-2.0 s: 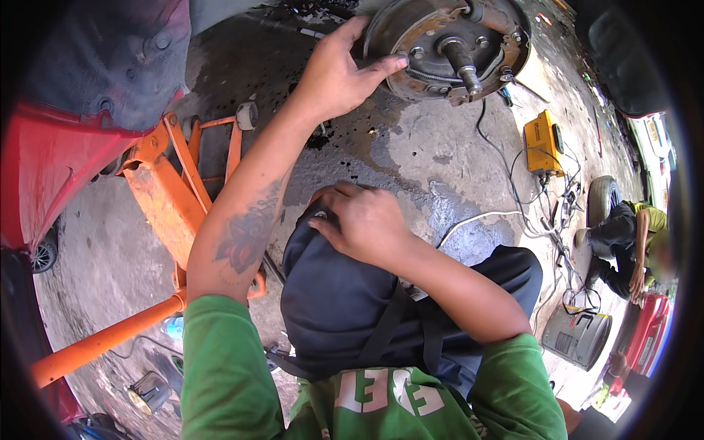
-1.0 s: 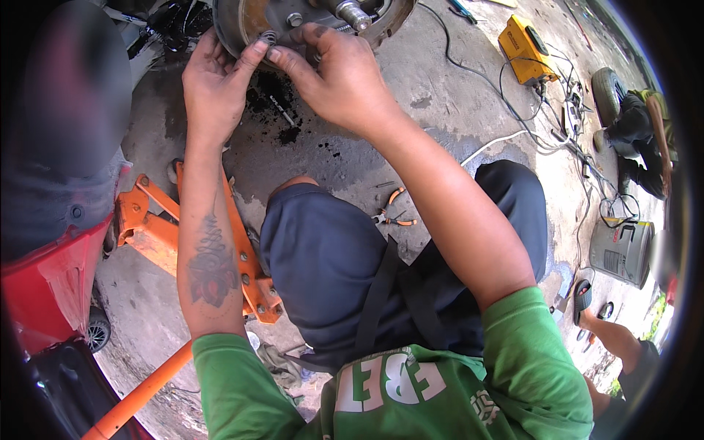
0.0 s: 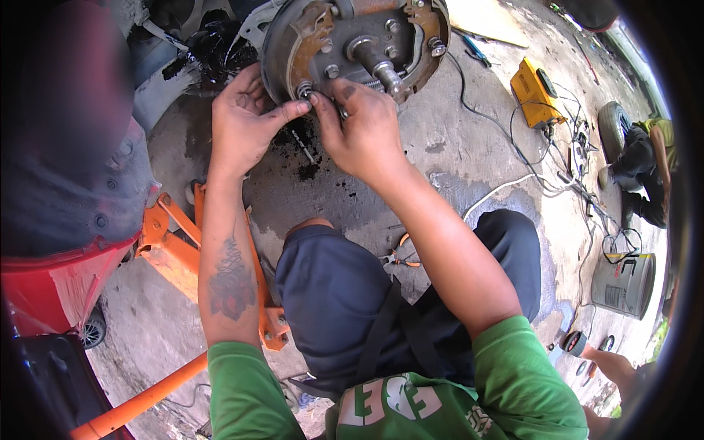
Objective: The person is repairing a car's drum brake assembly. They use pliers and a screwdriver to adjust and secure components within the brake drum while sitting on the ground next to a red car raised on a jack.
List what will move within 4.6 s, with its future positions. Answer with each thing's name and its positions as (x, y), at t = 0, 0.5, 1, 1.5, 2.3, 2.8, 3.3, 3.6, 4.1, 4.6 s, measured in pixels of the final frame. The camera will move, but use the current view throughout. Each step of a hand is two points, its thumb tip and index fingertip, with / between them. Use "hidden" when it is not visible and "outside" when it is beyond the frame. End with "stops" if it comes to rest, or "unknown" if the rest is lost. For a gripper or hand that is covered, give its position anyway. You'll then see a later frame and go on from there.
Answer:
small hold-down coil spring: (306, 91) (306, 91) (304, 91) (309, 91) (312, 90) (311, 92) (324, 102) (314, 97) (312, 91) (309, 91)
round metal spring retainer cap: (343, 112) (365, 125) (360, 119) (355, 114) (355, 118) (358, 122) (362, 125) (352, 122) (352, 124) (363, 110)
right hand: (315, 100)/(330, 104) (333, 112)/(341, 113) (340, 121)/(346, 135) (325, 97)/(329, 87) (325, 100)/(330, 95) (305, 93)/(312, 109) (322, 118)/(329, 100) (317, 111)/(316, 80) (317, 108)/(321, 84) (319, 99)/(323, 91)

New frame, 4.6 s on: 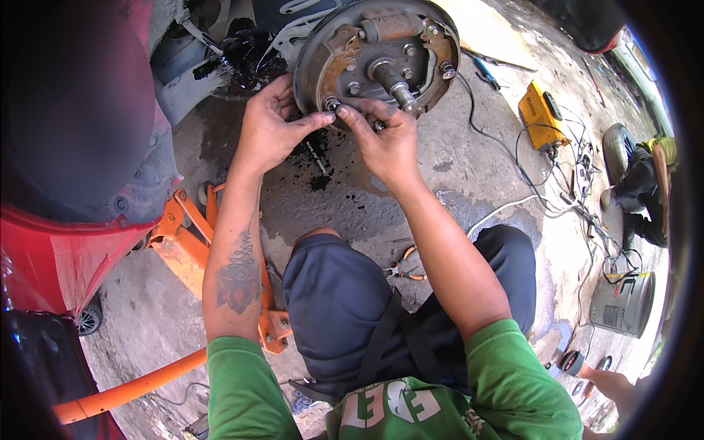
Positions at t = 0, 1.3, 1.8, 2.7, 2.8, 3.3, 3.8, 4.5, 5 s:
round metal spring retainer cap: (378, 125) (344, 118) (336, 110) (338, 108) (337, 109) (336, 108) (338, 106) (336, 109) (335, 102)
right hand: (340, 113)/(343, 105) (347, 127)/(345, 120) (345, 120)/(345, 105) (351, 115)/(344, 103) (350, 114)/(343, 104) (348, 115)/(341, 102) (344, 111)/(343, 103) (343, 112)/(343, 103) (342, 105)/(343, 96)

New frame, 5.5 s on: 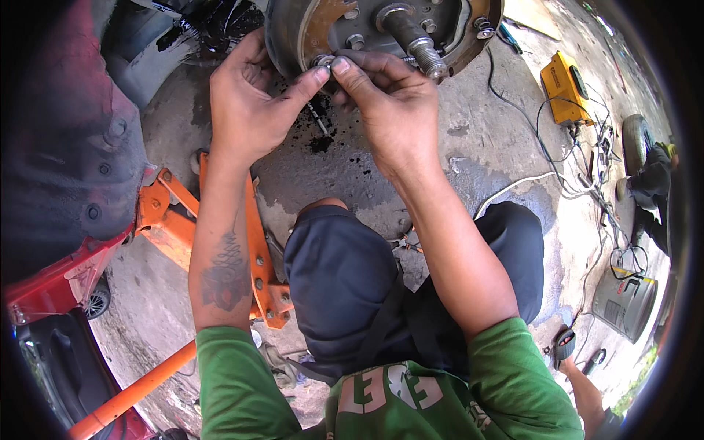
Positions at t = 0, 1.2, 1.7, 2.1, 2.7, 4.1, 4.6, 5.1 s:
orange-handled needle-nose pliers: (405, 242) (409, 241) (407, 242) (414, 196) (371, 134) (358, 129) (354, 124) (355, 130)
left hand: (323, 72)/(302, 35) (324, 61)/(273, 0) (332, 65)/(295, 10) (334, 69)/(298, 14) (333, 69)/(302, 14) (333, 69)/(303, 11) (320, 56)/(313, 19) (323, 60)/(313, 21)
right hand: (333, 69)/(332, 61) (426, 251)/(427, 224) (414, 255)/(417, 245) (448, 226)/(422, 207) (433, 206)/(400, 161) (402, 168)/(400, 108) (390, 184)/(387, 116) (380, 201)/(375, 112)

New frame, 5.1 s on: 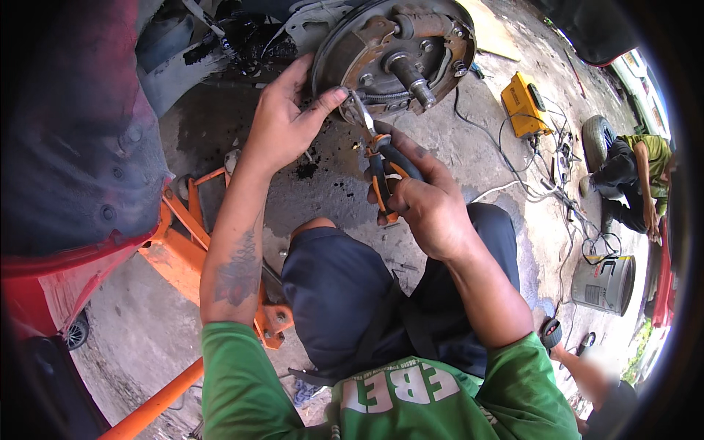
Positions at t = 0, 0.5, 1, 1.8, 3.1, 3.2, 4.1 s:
orange-handled needle-nose pliers: (376, 145) (391, 149) (395, 153) (414, 221) (412, 239) stops
left hand: (344, 92)/(332, 59) (352, 98)/(337, 55) (350, 91)/(335, 60) (362, 92)/(336, 49) (371, 96)/(347, 51) (372, 97)/(346, 51) (351, 97)/(331, 66)
right hand: (393, 199)/(378, 135) (398, 185)/(378, 126) (403, 182)/(377, 124) (434, 235)/(414, 218) (409, 247)/(402, 238) (411, 249)/(405, 240) (354, 109)/(358, 105)

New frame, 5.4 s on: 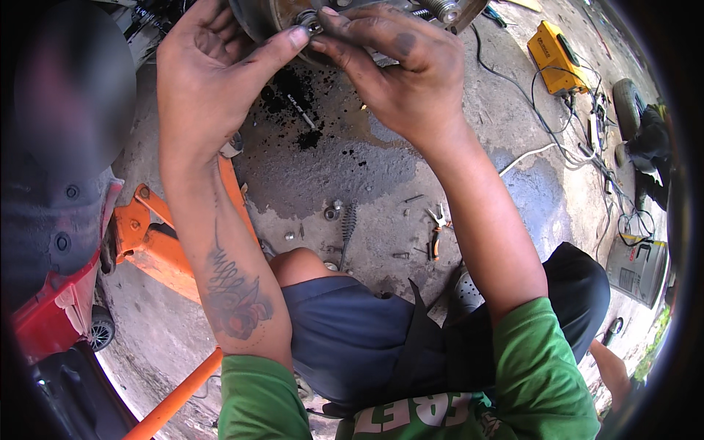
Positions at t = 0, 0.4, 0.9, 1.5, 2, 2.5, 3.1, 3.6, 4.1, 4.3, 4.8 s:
orange-handled needle-nose pliers: (439, 229) (439, 229) (439, 229) (439, 229) (439, 229) (439, 229) (442, 230) (443, 219) (293, 189) (32, 310) (19, 235)
small hold-down coil spring: (307, 19) (304, 20) (304, 25) (308, 22) (312, 24) (317, 25) (317, 24) (320, 25) (327, 29) (327, 31) (336, 28)
round metal spring retainer cap: (313, 27) (310, 30) (312, 35) (316, 29) (319, 32) (322, 24) (323, 27) (327, 29) (331, 33) (332, 34) (333, 26)
left hand: (301, 33)/outside (304, 36)/outside (306, 42)/outside (304, 31)/outside (298, 35)/outside (303, 26)/outside (309, 29)/outside (318, 34)/outside (320, 38)/outside stops
right hand: (332, 41)/(332, 22) (321, 42)/(332, 21) (328, 40)/(328, 25) (342, 38)/(329, 22) (335, 47)/(320, 22) (421, 208)/(425, 178) (432, 250)/(451, 226) (442, 221)/(447, 228) (476, 203)/(425, 168) (465, 177)/(395, 135) (434, 152)/(407, 162)

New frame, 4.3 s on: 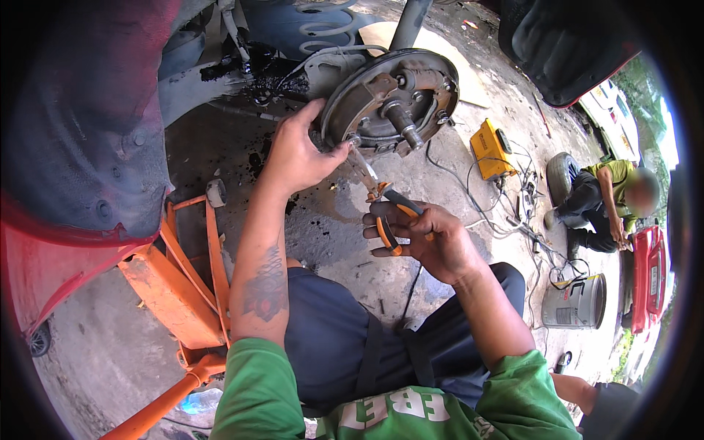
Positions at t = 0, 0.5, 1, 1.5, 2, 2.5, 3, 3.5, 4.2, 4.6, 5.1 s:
orange-handled needle-nose pliers: (381, 195) (384, 185) (377, 184) (373, 181) (373, 179) (378, 184) (381, 186) (381, 270) (391, 295) stops
left hand: (349, 143)/(333, 105) (349, 144)/(331, 106) (349, 146)/(329, 107) (351, 129)/(341, 111) (352, 134)/(342, 112) (350, 147)/(330, 105) (350, 145)/(329, 104) (350, 142)/(339, 106) (344, 142)/(338, 103) (336, 146)/(333, 105) (338, 143)/(333, 103)
right hand: (415, 226)/(376, 206) (400, 214)/(382, 221) (384, 216)/(373, 186) (382, 217)/(365, 187) (379, 214)/(363, 189) (384, 208)/(365, 184) (396, 199)/(373, 178) (384, 279)/(378, 266) (352, 144)/(350, 133) (349, 144)/(350, 145) (351, 145)/(351, 140)

